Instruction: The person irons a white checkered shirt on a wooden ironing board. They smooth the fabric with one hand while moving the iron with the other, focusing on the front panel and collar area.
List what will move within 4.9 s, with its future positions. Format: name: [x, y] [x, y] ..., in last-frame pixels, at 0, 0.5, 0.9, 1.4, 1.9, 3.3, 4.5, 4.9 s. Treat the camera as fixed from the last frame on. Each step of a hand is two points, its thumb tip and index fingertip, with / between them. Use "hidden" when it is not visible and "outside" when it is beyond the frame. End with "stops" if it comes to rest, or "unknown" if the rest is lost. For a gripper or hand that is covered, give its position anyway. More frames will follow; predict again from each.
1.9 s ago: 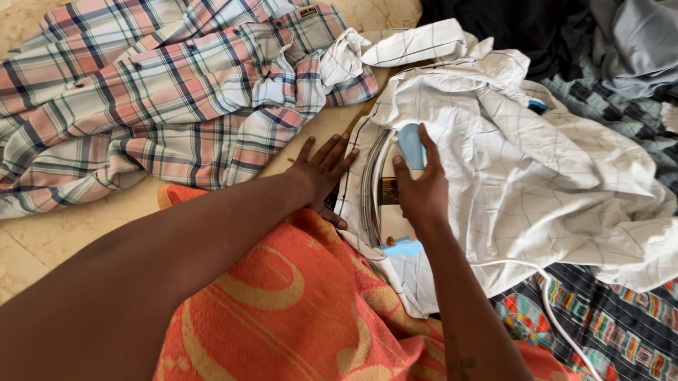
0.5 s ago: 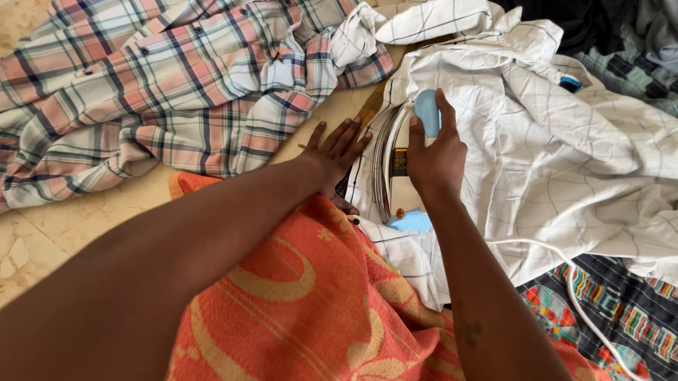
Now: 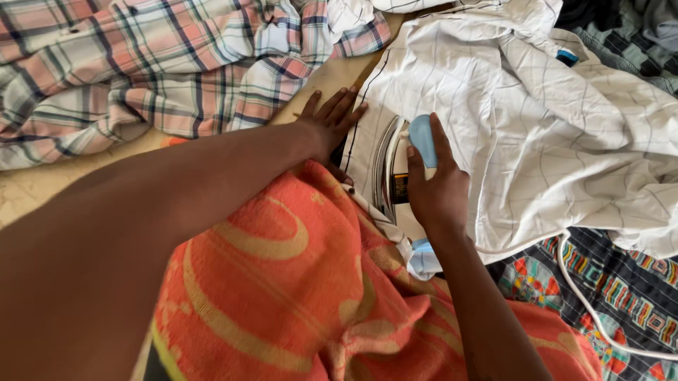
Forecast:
white and blue clothes iron: [409, 188] [418, 136] [425, 192] [435, 139] [441, 176] [468, 137] [456, 192] [451, 157]
right hand: [412, 149]/[436, 114] [419, 92]/[447, 55] [429, 153]/[457, 119] [442, 99]/[472, 60] [453, 140]/[488, 109] [480, 96]/[515, 65] [463, 152]/[498, 118] [460, 117]/[494, 85]

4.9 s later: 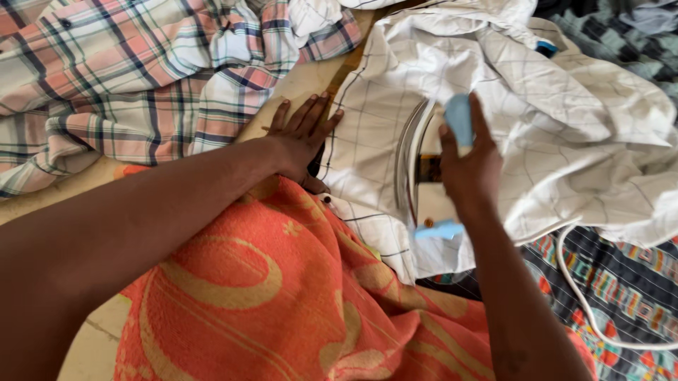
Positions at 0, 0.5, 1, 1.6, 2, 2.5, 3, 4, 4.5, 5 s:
white and blue clothes iron: [434, 169] [437, 184] [434, 177] [433, 205] [434, 198] [434, 190] [432, 184] [436, 182] [434, 179] [419, 203]
left hand: [320, 195]/[339, 111] [324, 194]/[341, 111] [328, 194]/[347, 110] [327, 191]/[345, 111] [338, 202]/[345, 145] [362, 267]/[362, 238] [371, 291]/[379, 250] [331, 220]/[364, 141] [322, 202]/[352, 129] [311, 202]/[352, 128]
right hand: [442, 126]/[476, 90] [442, 144]/[475, 103] [440, 137]/[472, 98] [442, 166]/[475, 129] [442, 160]/[476, 122] [442, 151]/[478, 113] [442, 146]/[477, 109] [445, 144]/[479, 105] [440, 143]/[477, 107] [422, 164]/[454, 129]

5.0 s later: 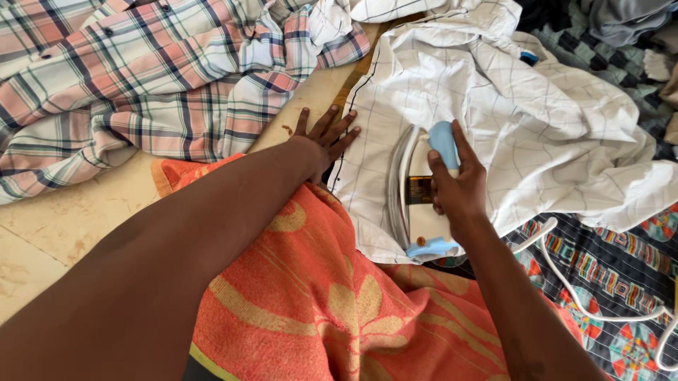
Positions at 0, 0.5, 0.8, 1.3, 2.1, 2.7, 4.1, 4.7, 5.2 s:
white and blue clothes iron: [425, 190] [395, 157] [395, 181] [402, 145] [424, 131] [435, 171] [447, 146] [443, 126] [424, 183]
left hand: [323, 196]/[360, 129] [314, 197]/[359, 131] [317, 195]/[363, 127] [313, 186]/[359, 130] [332, 208]/[355, 130] [338, 207]/[360, 128] [328, 197]/[355, 129] [335, 203]/[358, 128] [337, 203]/[358, 128]
right hand: [428, 156]/[453, 126] [398, 122]/[424, 91] [396, 148]/[423, 115] [404, 110]/[427, 74] [431, 95]/[457, 60] [440, 136]/[467, 102] [457, 110]/[489, 80] [453, 90]/[485, 57] [428, 153]/[457, 114]

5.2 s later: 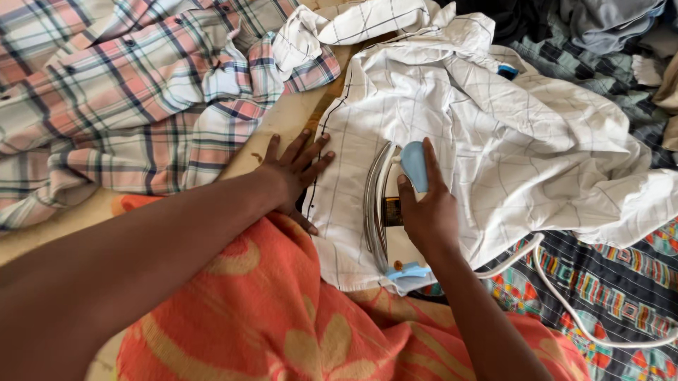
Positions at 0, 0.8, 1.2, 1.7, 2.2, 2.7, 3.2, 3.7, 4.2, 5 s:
white and blue clothes iron: [400, 212] [386, 203] [379, 158] [376, 205] [365, 163] [356, 200] [354, 156] [353, 200] [354, 171] [364, 148]
left hand: [312, 236]/[332, 154] [311, 235]/[333, 153] [309, 233]/[332, 151] [303, 218]/[311, 128] [319, 175]/[314, 133] [312, 169]/[313, 132] stops
right hand: [402, 181]/[430, 138] [383, 166]/[411, 121] [378, 127]/[405, 88] [374, 174]/[398, 128] [364, 131]/[390, 87] [354, 155]/[381, 106] [351, 120]/[384, 83] [350, 155]/[375, 119] [348, 127]/[379, 94] [362, 103]/[391, 67]

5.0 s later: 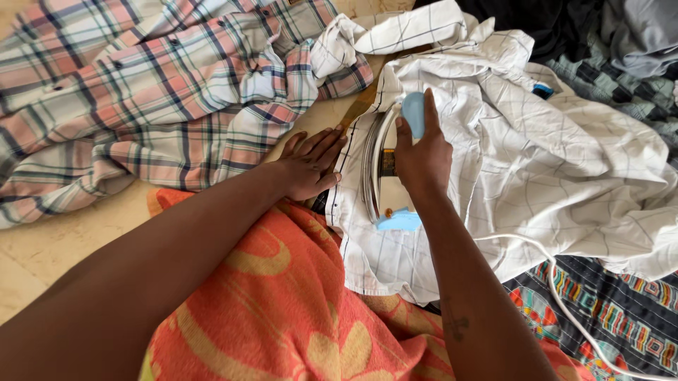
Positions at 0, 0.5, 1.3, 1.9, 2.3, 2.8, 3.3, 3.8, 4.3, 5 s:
white and blue clothes iron: [396, 163] [401, 213] [417, 246] [427, 204] [438, 204] [452, 201] [458, 161] [451, 199] [449, 169] [431, 213]
right hand: [399, 119]/[432, 85] [400, 173]/[429, 136] [416, 210]/[444, 173] [428, 164]/[461, 131] [447, 165]/[480, 138] [460, 158]/[499, 128] [472, 122]/[508, 100] [455, 161]/[494, 130] [460, 131]/[495, 106] [439, 176]/[473, 144]

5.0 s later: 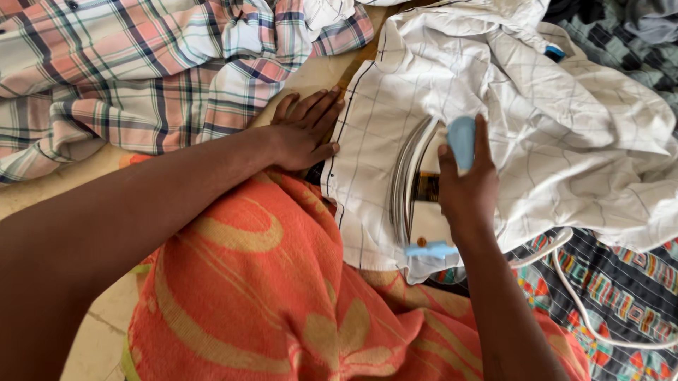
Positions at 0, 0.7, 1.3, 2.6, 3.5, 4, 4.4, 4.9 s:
white and blue clothes iron: [432, 187] [415, 196] [410, 139] [381, 170] [376, 152] [374, 162] [371, 175] [376, 149]
right hand: [444, 148]/[483, 113] [428, 161]/[473, 156] [425, 101]/[464, 100] [392, 129]/[427, 134] [389, 105]/[418, 117] [384, 118]/[411, 129] [377, 134]/[405, 140] [384, 103]/[411, 114]

